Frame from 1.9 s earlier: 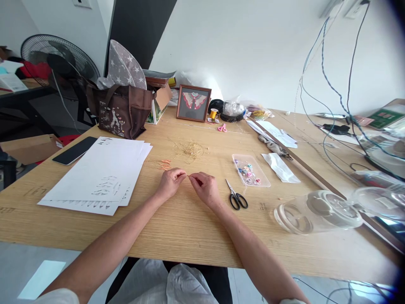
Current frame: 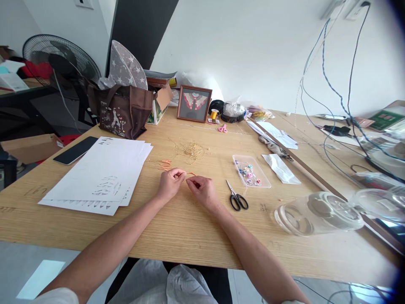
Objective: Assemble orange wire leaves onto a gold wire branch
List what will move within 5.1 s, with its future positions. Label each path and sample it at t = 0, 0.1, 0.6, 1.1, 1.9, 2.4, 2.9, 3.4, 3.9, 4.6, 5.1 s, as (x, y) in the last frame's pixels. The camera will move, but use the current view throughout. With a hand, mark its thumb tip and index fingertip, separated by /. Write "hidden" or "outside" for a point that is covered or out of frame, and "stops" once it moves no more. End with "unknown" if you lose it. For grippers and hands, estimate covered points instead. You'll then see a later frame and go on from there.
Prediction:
orange thread-wrapped wire leaf: (190, 174) (189, 176) (193, 174) (193, 175) (191, 174) (192, 179) (192, 172) (191, 178) (192, 171) (194, 183) (191, 170)
left hand: (187, 174)/(187, 176) (188, 176)/(188, 178) (188, 173)/(188, 175) (189, 173)/(190, 178) (189, 174)/(187, 176) (190, 178)/(191, 180) (187, 171)/(186, 174) (189, 178)/(190, 180) (186, 171)/(185, 175) (192, 181)/(194, 184) (185, 170)/(184, 172)
right hand: (189, 181)/(186, 187) (190, 180)/(187, 185) (192, 176)/(192, 176) (194, 174)/(192, 177) (188, 179)/(185, 183) (195, 176)/(191, 178) (189, 179)/(187, 182) (194, 177)/(190, 179) (190, 179)/(188, 183) (198, 173)/(195, 176) (189, 179)/(187, 182)

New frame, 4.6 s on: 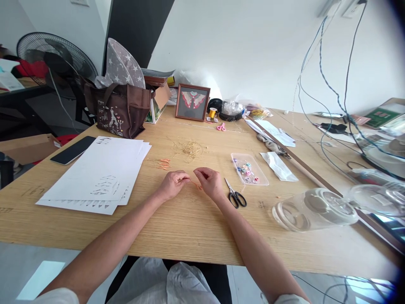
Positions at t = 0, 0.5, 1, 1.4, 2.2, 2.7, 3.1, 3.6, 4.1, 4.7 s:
orange thread-wrapped wire leaf: (193, 182) (189, 168) (193, 180) (190, 172) (194, 181) (190, 169) (188, 175) (192, 170) (188, 173) (191, 171)
left hand: (191, 180)/(192, 183) (183, 168)/(182, 171) (189, 178)/(190, 180) (187, 172)/(187, 174) (191, 179)/(192, 181) (184, 170)/(183, 172) (187, 175)/(188, 177) (185, 170)/(185, 172) stops
right hand: (197, 172)/(194, 175) (188, 178)/(185, 181) (196, 173)/(193, 176) (189, 176)/(186, 180) (195, 172)/(193, 177) (187, 179)/(183, 182) (192, 176)/(188, 178) (189, 177)/(186, 180) (190, 178)/(187, 182) (187, 179)/(183, 181)

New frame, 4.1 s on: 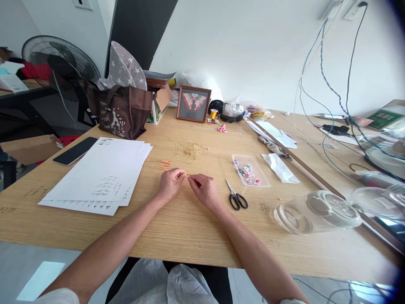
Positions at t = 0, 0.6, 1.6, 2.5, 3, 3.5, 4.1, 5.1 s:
orange thread-wrapped wire leaf: (189, 175) (192, 172) (192, 176) (194, 181) (192, 172) (193, 182) (192, 171) (193, 174)
left hand: (186, 174)/(186, 177) (187, 172)/(186, 174) (189, 175)/(189, 178) (191, 180)/(192, 182) (186, 172)/(186, 174) (191, 180)/(193, 182) (186, 171)/(185, 175) (190, 174)/(190, 178)

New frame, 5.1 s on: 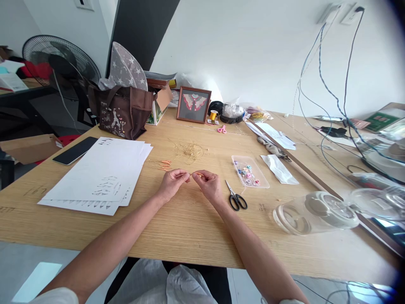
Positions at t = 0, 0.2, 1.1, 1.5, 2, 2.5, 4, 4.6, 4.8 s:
right hand: (194, 174)/(192, 177) (195, 173)/(193, 176) (193, 175)/(192, 177) (193, 174)/(191, 176) (194, 177)/(191, 177) (187, 181)/(184, 184) (197, 174)/(195, 178) (189, 181)/(185, 184) (193, 178)/(190, 180)

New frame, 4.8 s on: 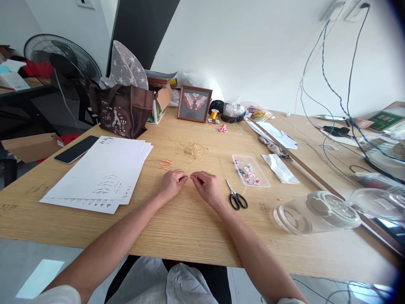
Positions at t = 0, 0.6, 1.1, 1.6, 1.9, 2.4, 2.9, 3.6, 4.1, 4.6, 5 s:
orange thread-wrapped wire leaf: (190, 177) (193, 169) (194, 182) (192, 169) (188, 176) (193, 172) (193, 173) (184, 167) (187, 165) (187, 165) (183, 164)
left hand: (188, 178)/(189, 181) (187, 171)/(186, 176) (192, 181)/(192, 183) (186, 171)/(186, 176) (187, 176)/(187, 179) (188, 172)/(187, 178) (189, 171)/(191, 172) (187, 173)/(185, 173) (190, 173)/(188, 175) (190, 173)/(187, 175) (189, 170)/(186, 172)
right hand: (193, 177)/(190, 179) (190, 179)/(186, 181) (195, 175)/(192, 179) (191, 178)/(189, 182) (191, 179)/(189, 183) (192, 174)/(192, 173) (195, 172)/(194, 175) (196, 174)/(193, 179) (206, 169)/(204, 162) (206, 168)/(206, 160) (201, 165)/(200, 163)

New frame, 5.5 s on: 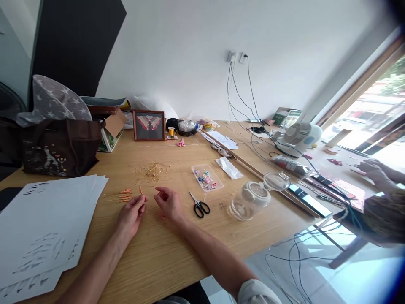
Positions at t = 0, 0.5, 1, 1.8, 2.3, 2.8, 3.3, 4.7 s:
orange thread-wrapped wire leaf: (140, 190) (140, 191) (139, 191) (131, 194) (128, 196) (128, 193) stops
left hand: (147, 198)/(145, 198) (147, 198)/(145, 198) (147, 199)/(144, 198) (138, 197)/(136, 198) (136, 198)/(132, 199) (135, 196)/(132, 195) stops
right hand: (155, 196)/(154, 190) (153, 201)/(152, 191) (154, 202)/(154, 189) (149, 204)/(147, 192) (147, 209)/(139, 198) (148, 209)/(136, 198) (148, 210)/(136, 199) (170, 185)/(167, 182)

